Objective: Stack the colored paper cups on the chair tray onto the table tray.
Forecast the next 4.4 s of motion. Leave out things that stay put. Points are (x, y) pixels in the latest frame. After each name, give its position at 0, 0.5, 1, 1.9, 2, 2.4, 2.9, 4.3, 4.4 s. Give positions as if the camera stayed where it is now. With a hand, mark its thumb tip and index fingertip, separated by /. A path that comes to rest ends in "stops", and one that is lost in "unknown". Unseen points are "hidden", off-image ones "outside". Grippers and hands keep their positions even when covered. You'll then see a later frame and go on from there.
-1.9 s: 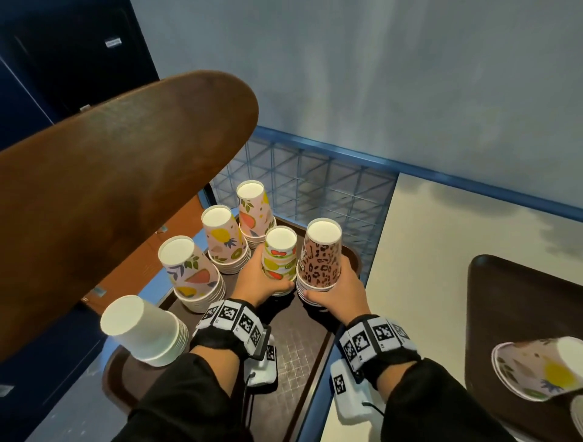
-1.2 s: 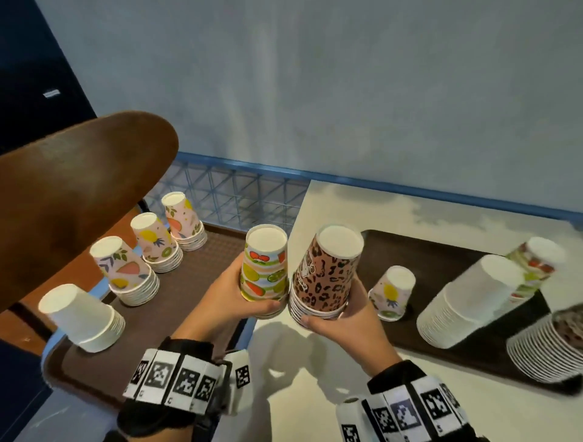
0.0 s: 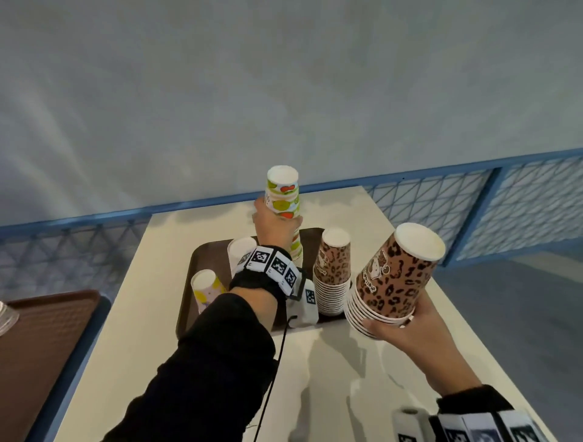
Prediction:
short green fruit-print cup stack: (282, 193) (286, 216) stops
short leopard-print cup stack: (394, 279) (383, 251) (364, 243) (340, 234) stops
short white cup stack: outside outside outside outside outside outside outside outside (17, 347)
pink cup stack with blue leaf print: outside outside outside outside outside outside outside (90, 329) (130, 319)
left hand: (302, 217)/(273, 202) (309, 269)/(268, 247) unknown
right hand: (360, 329)/(381, 284) (354, 301)/(374, 253) unknown

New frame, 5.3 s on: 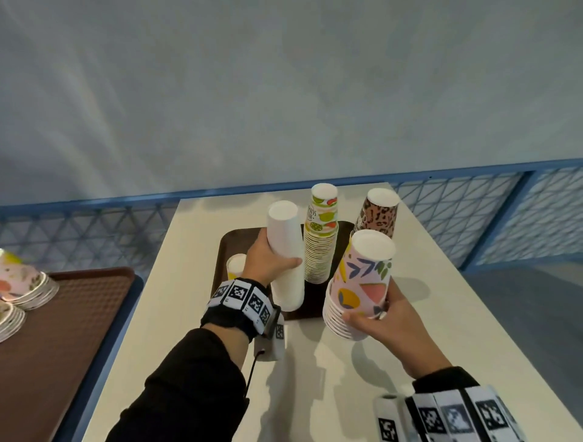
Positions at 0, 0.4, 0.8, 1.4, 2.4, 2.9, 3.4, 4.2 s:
pink cup stack with blue leaf print: (361, 283) hidden hidden hidden (240, 281) stops
pink cup stack with pineapple print: (5, 320) (5, 320) (5, 320) (5, 320) (5, 320) outside outside (60, 308)
pink cup stack with peach print: (23, 281) (23, 281) (23, 281) (23, 281) (23, 281) (9, 283) (26, 302) (153, 296)

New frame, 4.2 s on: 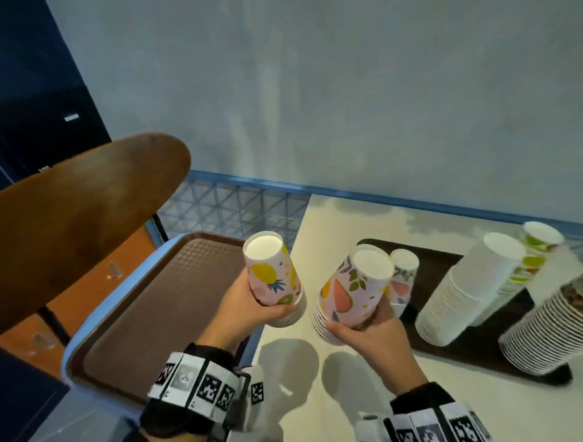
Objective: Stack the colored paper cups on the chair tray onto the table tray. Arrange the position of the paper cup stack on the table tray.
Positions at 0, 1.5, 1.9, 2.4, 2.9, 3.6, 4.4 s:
short green fruit-print cup stack: (535, 244) (535, 244) (535, 244) (535, 244) (535, 244) (490, 247) (491, 229)
short leopard-print cup stack: outside outside outside outside outside (579, 292) (554, 239)
pink cup stack with pineapple print: (273, 277) (397, 282) stops
pink cup stack with peach print: (353, 293) hidden hidden (409, 248) stops
tall green fruit-print cup stack: (507, 288) (507, 288) (507, 288) (507, 288) (507, 288) (477, 290) (476, 268)
tall leopard-print cup stack: (543, 339) (543, 339) (543, 339) (543, 339) (543, 339) (547, 343) (528, 288)

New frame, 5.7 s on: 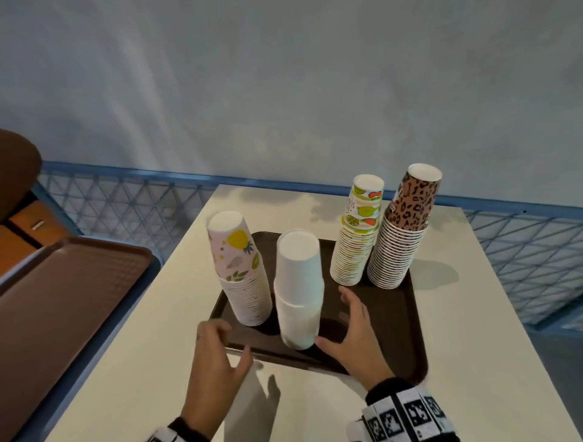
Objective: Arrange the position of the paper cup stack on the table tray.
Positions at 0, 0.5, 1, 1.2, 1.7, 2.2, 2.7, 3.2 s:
short white cup stack: (299, 268) (304, 267) (301, 224) (301, 205) (308, 187) stops
pink cup stack with blue leaf print: (250, 305) (247, 305) (253, 271) (257, 256) (262, 247) stops
pink cup stack with pineapple print: (245, 290) (243, 291) (251, 255) (254, 240) (261, 231) stops
pink cup stack with peach print: (234, 250) (236, 249) (248, 213) (251, 199) (259, 191) stops
small pink cup stack with pineapple and kiwi print: (253, 319) (252, 320) (256, 285) (259, 269) (263, 259) (259, 254) stops
tall white cup stack: (299, 323) (290, 316) (290, 274) (292, 255) (299, 236) stops
left hand: (250, 350)/(235, 329) (254, 310)/(241, 264) (263, 269)/(251, 237) (265, 252)/(254, 225) (271, 244)/(257, 218) (267, 258)/(249, 246) (307, 242)/(285, 217) (305, 236)/(290, 217)
right hand: (313, 340)/(336, 286) (277, 329)/(311, 294) (279, 286)/(309, 257) (281, 267)/(310, 243) (289, 249)/(315, 228) (304, 258)/(322, 239) (333, 261)/(364, 257) (350, 267)/(370, 263)

